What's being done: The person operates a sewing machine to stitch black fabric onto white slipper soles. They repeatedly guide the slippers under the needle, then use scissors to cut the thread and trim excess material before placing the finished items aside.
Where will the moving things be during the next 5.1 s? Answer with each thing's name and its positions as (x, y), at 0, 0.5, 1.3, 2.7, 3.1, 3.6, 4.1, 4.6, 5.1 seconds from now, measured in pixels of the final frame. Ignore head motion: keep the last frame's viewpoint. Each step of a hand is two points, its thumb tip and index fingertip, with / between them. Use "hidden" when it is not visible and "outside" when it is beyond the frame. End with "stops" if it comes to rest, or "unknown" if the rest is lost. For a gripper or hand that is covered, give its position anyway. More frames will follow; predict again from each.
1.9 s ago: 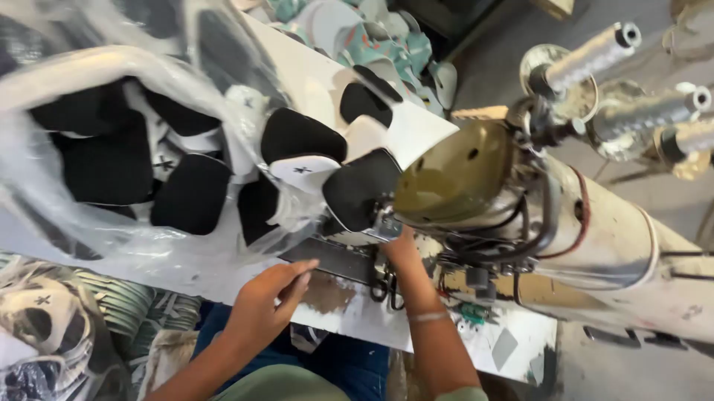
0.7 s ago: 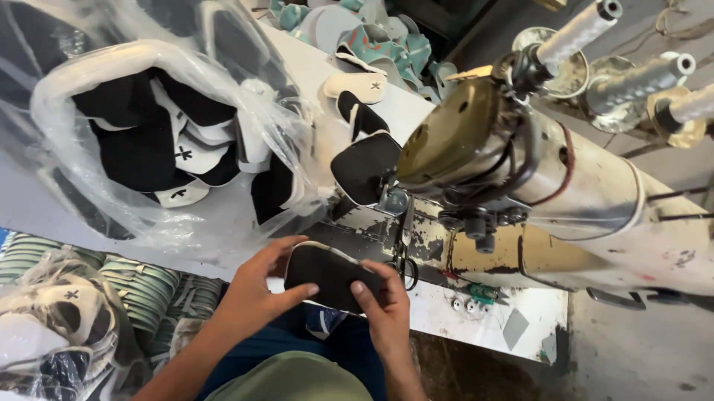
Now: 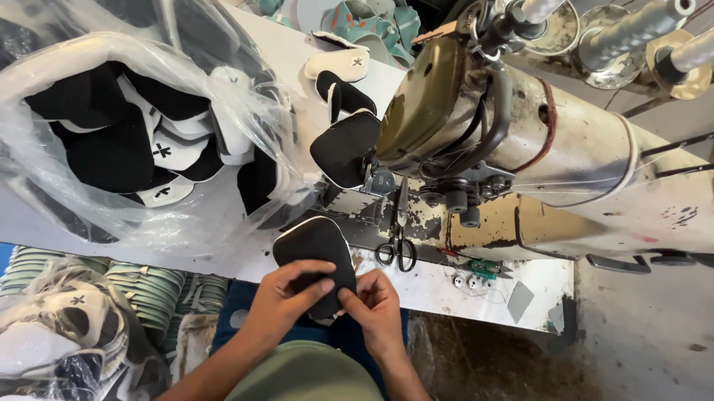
black and white fabric slipper piece: (316, 263) (340, 259) (337, 190) (327, 167) (322, 192) (335, 184) (340, 157) (351, 144) (351, 144)
black and white fabric slipper piece: hidden hidden hidden hidden hidden hidden hidden (238, 147) (219, 138)
left hand: (322, 284)/(327, 265) (356, 293)/(360, 246) (351, 218)/(359, 172) (326, 176)/(318, 153) (329, 221)/(324, 200) (354, 219)/(351, 196) (359, 190)/(360, 165) (261, 148)/(223, 125) (217, 166)/(213, 153)
right hand: (344, 290)/(357, 293) (372, 254)/(368, 248) (365, 214)/(384, 219) (370, 196)/(386, 212) (377, 194)/(390, 209) (371, 202)/(387, 212) (484, 226)/(508, 231) (566, 261)/(582, 271) (307, 273)/(314, 256)

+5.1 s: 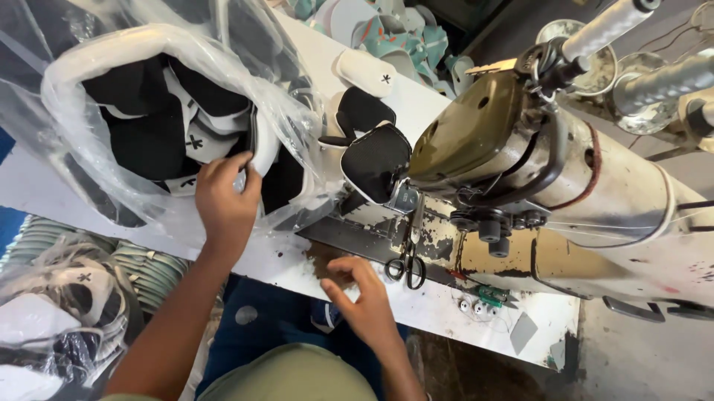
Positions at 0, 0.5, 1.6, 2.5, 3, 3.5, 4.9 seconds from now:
black and white fabric slipper piece: (257, 143) (330, 261) (371, 222) (370, 181) (366, 176) (353, 189) (368, 170)
left hand: (250, 170)/(249, 157) (328, 288)/(329, 265) (383, 253)/(381, 205) (369, 205)/(390, 166) (375, 200)/(380, 158) (344, 202)/(336, 178) (378, 207)/(378, 183)
right hand: (326, 284)/(334, 268) (355, 274)/(340, 262) (402, 213)/(420, 230) (390, 218)/(405, 229) (403, 207)/(414, 226) (395, 215)/(414, 231) (547, 273)/(564, 288)

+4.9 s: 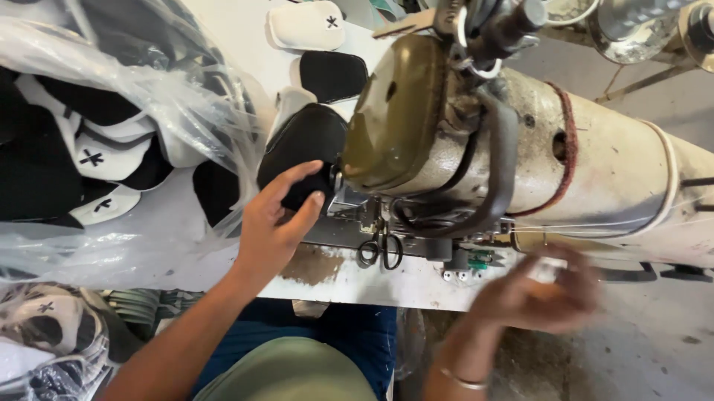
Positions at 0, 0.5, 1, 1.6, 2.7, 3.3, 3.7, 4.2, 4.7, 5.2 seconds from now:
black and white fabric slipper piece: (302, 155) (320, 141) stops
black and white fabric slipper piece: hidden (155, 151) (269, 265) (293, 290) (300, 276) (303, 285) (317, 281) (323, 223) (309, 194) (310, 164)
left hand: (320, 199)/(317, 169) (163, 145)/(128, 125) (268, 305)/(274, 299) (294, 298)/(303, 266) (296, 303)/(315, 264) (312, 317)/(319, 277) (330, 327)/(341, 278) (344, 265)/(332, 210) (314, 241)/(327, 184) (307, 211)/(333, 155)
right hand: (530, 245)/(551, 259) (569, 271)/(580, 280) (310, 271)/(297, 263) (322, 313)/(323, 286) (325, 325)/(325, 317) (334, 319)/(352, 288) (357, 280)/(357, 257) (357, 205)/(381, 222) (341, 221)/(365, 224) (341, 208)/(361, 218)

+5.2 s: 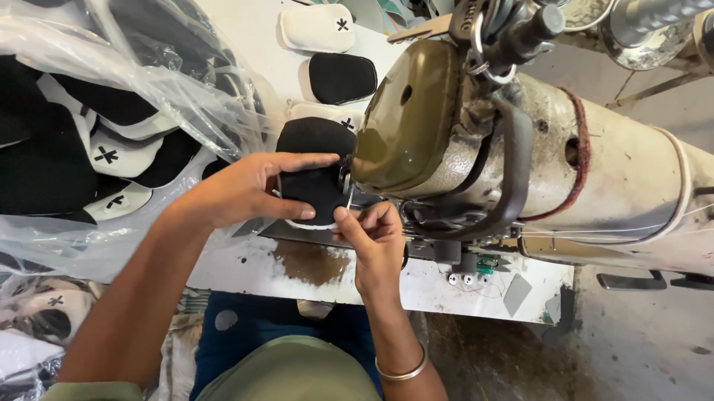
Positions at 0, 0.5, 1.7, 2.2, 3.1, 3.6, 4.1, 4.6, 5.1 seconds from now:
black and white fabric slipper piece: (315, 172) (292, 169) (304, 201) (309, 185) (321, 151) stops
black and white fabric slipper piece: (218, 173) (218, 173) (218, 173) (218, 173) (218, 173) (225, 179) (256, 277) (310, 286) (326, 228)
left hand: (312, 218)/(337, 161) (328, 226)/(320, 174) (321, 237)/(318, 215) (334, 226)/(330, 197) (274, 204)/(274, 183) (217, 199)/(191, 176) (218, 287)/(197, 244) (319, 338)/(328, 288) (355, 268)/(338, 214)
right hand: (345, 214)/(366, 224) (349, 212)/(373, 221) (351, 209)/(375, 223) (357, 205)/(373, 221) (570, 275)/(595, 284) (314, 283)/(324, 271) (286, 315)/(287, 279) (349, 289)/(344, 274) (358, 209)/(380, 221)

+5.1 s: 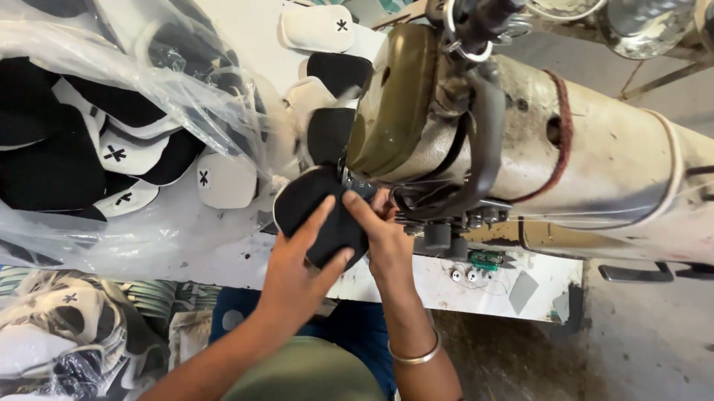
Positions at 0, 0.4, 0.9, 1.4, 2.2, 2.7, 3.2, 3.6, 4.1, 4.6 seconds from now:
black and white fabric slipper piece: (320, 217) (306, 194) (311, 175) (308, 153) (287, 172) (302, 201) (303, 183) (306, 164) (316, 141) (324, 129)
left hand: (348, 255)/(330, 202) (323, 233)/(325, 176) (314, 216)/(328, 158) (316, 189)/(328, 129) (285, 190)/(271, 165) (319, 238)/(316, 220) (326, 221)/(321, 195) (331, 203)/(326, 174) (332, 175)/(334, 147) (254, 177)/(249, 154)
right hand: (351, 199)/(374, 210) (342, 208)/(365, 208) (340, 211)/(360, 213) (343, 194)/(362, 208) (346, 191)/(367, 211) (350, 196)/(372, 210) (349, 194)/(369, 216) (353, 199)/(370, 213) (572, 231)/(617, 254) (590, 264)/(616, 273)

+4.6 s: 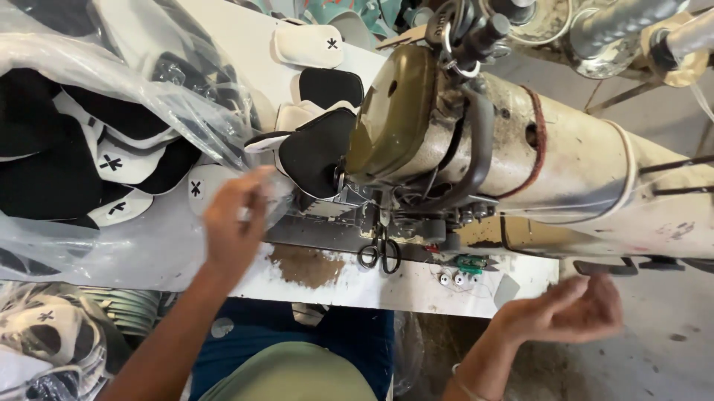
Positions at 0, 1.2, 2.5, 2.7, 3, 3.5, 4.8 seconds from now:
black and white fabric slipper piece: (212, 189) (293, 285) (328, 247) (331, 216) (326, 202) (322, 197) (309, 185)
left hand: (267, 189)/(263, 168) (275, 307)/(284, 271) (349, 288)/(341, 229) (353, 254)/(338, 191) (339, 245)/(339, 182) (327, 240)/(339, 177) (305, 196)/(295, 170)
right hand: (571, 273)/(594, 281) (321, 295)/(326, 281) (351, 232)/(350, 222) (358, 204)/(377, 219) (352, 220)/(368, 217) (349, 227)/(364, 228) (353, 207)/(377, 219)

